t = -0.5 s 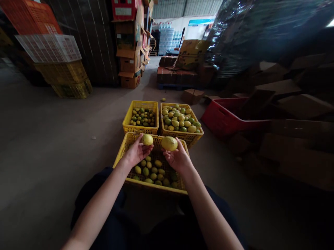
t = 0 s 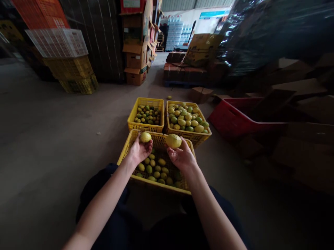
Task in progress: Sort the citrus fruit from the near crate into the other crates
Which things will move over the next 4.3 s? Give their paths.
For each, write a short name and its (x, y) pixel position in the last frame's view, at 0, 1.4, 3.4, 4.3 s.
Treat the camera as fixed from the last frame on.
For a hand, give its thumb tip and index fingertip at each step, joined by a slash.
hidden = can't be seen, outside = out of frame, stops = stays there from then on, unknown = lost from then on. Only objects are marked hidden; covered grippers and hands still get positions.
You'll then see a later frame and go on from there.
small yellow lemon: (146, 138) (151, 131) hidden hidden
large oblong yellow-green lemon: (173, 141) (172, 135) (182, 152) (205, 123)
left hand: (141, 135)/(151, 138) (146, 134)/(149, 130) unknown
right hand: (178, 138)/(167, 140) (177, 138)/(178, 135) (188, 148)/(186, 147) (205, 115)/(206, 117)

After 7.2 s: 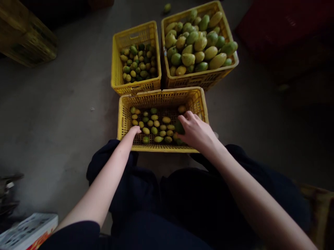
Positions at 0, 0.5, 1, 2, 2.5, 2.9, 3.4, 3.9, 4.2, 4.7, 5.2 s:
bright yellow lemon: hidden hidden (143, 121) (137, 116) stops
dark green citrus fruit: (180, 126) (182, 127) (175, 122) (159, 113) (156, 117) (157, 111) (157, 117) (157, 116) (155, 113) (157, 113) (155, 114)
right hand: (178, 131)/(177, 124) (184, 131)/(181, 126) (174, 128)/(173, 121) (162, 108)/(159, 109) (159, 119)/(159, 111) (162, 109)/(159, 109) (159, 117)/(154, 111) (160, 118)/(158, 107) (154, 123)/(162, 104) (154, 127)/(163, 104) (154, 124)/(161, 106)

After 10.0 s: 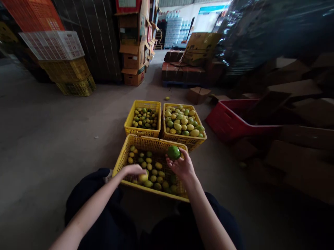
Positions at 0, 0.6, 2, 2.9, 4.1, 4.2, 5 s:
dark green citrus fruit: (174, 153) (170, 167) hidden hidden hidden hidden hidden
plump smooth yellow lemon: hidden hidden (172, 128) (156, 155) (195, 163) (191, 163) (190, 160)
left hand: (147, 157)/(145, 163) (148, 171)/(148, 166) unknown
right hand: (177, 148)/(171, 150) (172, 162)/(167, 166) (170, 129)/(168, 127) (157, 154)/(156, 151) (198, 159)/(194, 157) (195, 158)/(190, 157) (195, 155)/(189, 154)

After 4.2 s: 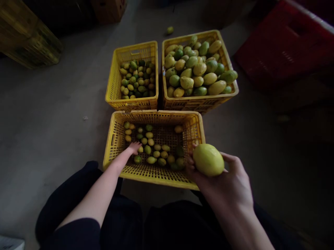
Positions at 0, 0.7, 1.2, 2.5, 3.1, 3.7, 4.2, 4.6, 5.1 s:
plump smooth yellow lemon: (208, 160) (206, 159) (187, 154) (126, 162) (130, 165) (137, 155) (143, 154) (144, 153) (139, 154)
wrinkled pale green lemon: hidden (149, 149) (144, 130) (103, 160) (111, 157) (117, 146) (121, 149) (118, 152) (114, 153)
left hand: (137, 155)/(142, 146) (152, 152)/(148, 149) (143, 132)/(144, 128) (101, 176)/(103, 147) (118, 175)/(110, 145) (106, 151)/(112, 141) (107, 144)/(124, 147) (105, 148)/(123, 147) (118, 171)/(106, 145)
right hand: (216, 152)/(206, 147) (217, 150)/(204, 148) (198, 145)/(184, 144) (120, 173)/(133, 147) (124, 180)/(136, 148) (142, 158)/(148, 136) (147, 141)/(141, 151) (147, 143)/(142, 148) (134, 172)/(147, 141)

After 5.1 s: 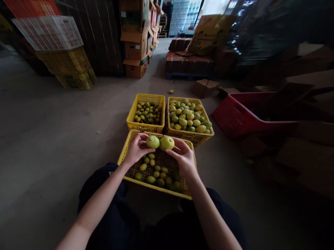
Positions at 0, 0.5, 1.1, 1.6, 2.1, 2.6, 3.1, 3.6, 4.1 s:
plump smooth yellow lemon: (167, 144) (166, 143) (165, 143) (165, 144) (165, 144) (163, 142) (166, 147) (172, 150) (182, 154)
wrinkled pale green lemon: (153, 142) (152, 143) (153, 139) (153, 139) (152, 139) (151, 136) (145, 144) (148, 147) (158, 177)
left hand: (156, 150)/(147, 139) (154, 150)/(148, 139) (147, 140)/(147, 137) (150, 142)/(151, 138) (147, 142)/(149, 136) (146, 138)/(146, 133) (145, 136)/(151, 136) (147, 139)/(149, 136) (166, 167)/(165, 176)
right hand: (166, 150)/(170, 140) (166, 151)/(173, 142) (173, 143)/(171, 138) (165, 147)/(165, 140) (166, 148)/(167, 142) (167, 147)/(168, 138) (170, 144)/(163, 145) (178, 141)/(172, 139) (185, 146)/(182, 143)

